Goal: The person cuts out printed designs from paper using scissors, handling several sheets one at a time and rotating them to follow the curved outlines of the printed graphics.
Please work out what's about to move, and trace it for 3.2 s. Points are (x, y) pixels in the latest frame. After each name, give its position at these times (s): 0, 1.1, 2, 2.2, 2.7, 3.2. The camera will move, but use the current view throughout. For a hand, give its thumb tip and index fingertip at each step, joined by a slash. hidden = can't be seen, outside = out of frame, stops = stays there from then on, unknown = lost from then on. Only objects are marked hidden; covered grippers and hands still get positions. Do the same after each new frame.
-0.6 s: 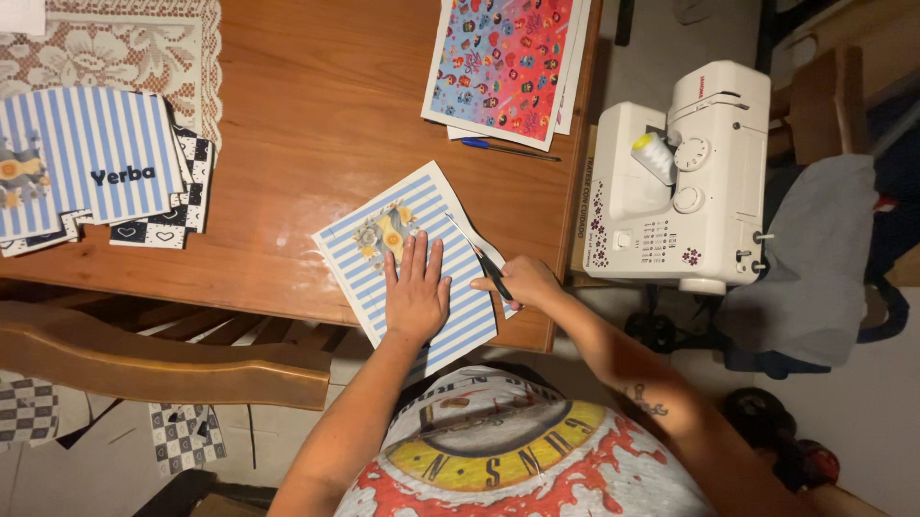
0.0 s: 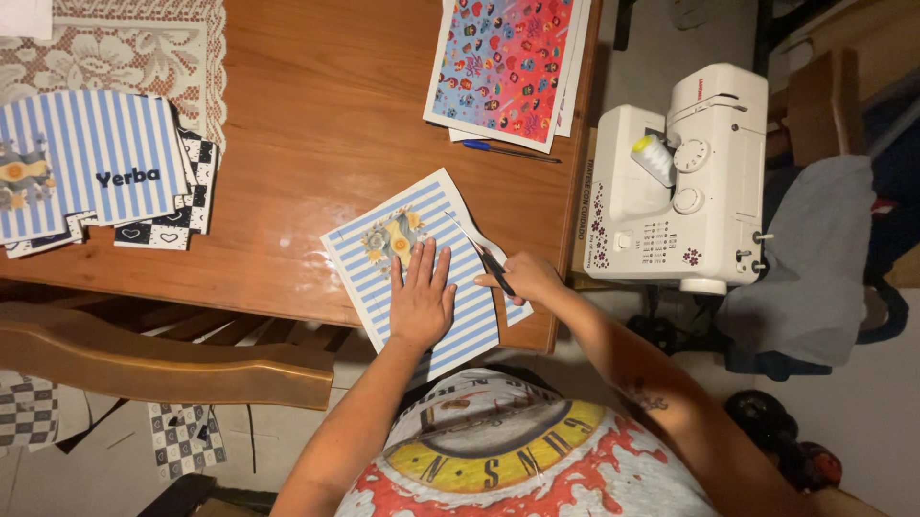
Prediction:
black-handled scissors: (489, 261) (486, 256) (480, 240) (480, 238) (482, 232) (509, 223)
left hand: (455, 285)/(448, 248) (460, 296)/(458, 260) (462, 301)/(465, 266) stops
right hand: (475, 283)/(509, 292) (480, 277)/(505, 284) (485, 260)/(496, 269) (478, 260)/(499, 265) (487, 252)/(498, 260) (504, 247)/(513, 262)

